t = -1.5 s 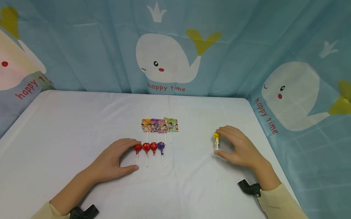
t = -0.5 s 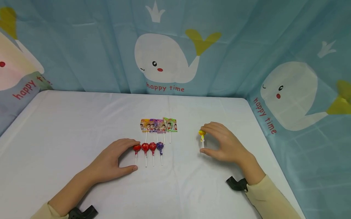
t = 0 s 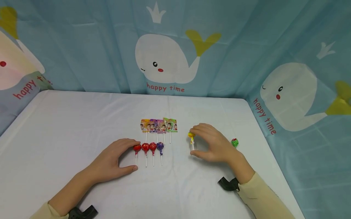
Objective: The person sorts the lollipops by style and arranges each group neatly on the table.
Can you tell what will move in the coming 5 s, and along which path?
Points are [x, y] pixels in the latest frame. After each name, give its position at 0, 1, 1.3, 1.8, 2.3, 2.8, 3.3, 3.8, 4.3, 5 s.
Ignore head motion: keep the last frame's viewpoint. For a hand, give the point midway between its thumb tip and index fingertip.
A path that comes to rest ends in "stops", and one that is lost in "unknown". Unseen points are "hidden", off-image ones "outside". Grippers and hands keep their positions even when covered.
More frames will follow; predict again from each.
yellow round lollipop: [191, 137] [173, 145] [170, 146] [168, 148] stops
right hand: [187, 144] [169, 150] [166, 152] [163, 154] [163, 156] [162, 155] [165, 151] [165, 152] [163, 154] [161, 154]

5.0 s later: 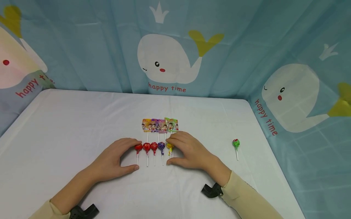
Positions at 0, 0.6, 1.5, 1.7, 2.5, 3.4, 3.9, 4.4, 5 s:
right hand: [163, 153] [163, 153] [163, 152] [164, 151] [172, 147] [190, 143] [203, 141] [217, 141] [228, 140]

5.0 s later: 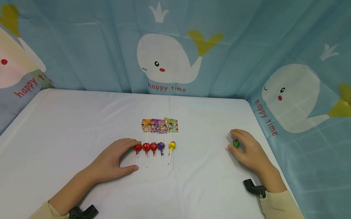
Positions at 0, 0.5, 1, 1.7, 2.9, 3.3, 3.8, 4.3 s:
green round lollipop: [236, 144] [236, 144] [236, 144] [236, 144] [233, 141] [230, 140] [226, 136] [218, 133]
right hand: [228, 141] [233, 143] [232, 144] [233, 143] [229, 141] [226, 139] [222, 136] [214, 133]

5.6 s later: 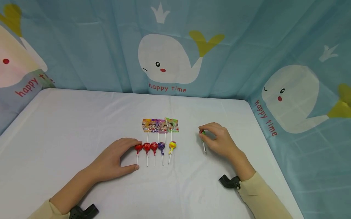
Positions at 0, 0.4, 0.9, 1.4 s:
green round lollipop: [202, 133] [194, 135] [185, 138] hidden
right hand: [196, 134] [188, 136] [179, 140] unknown

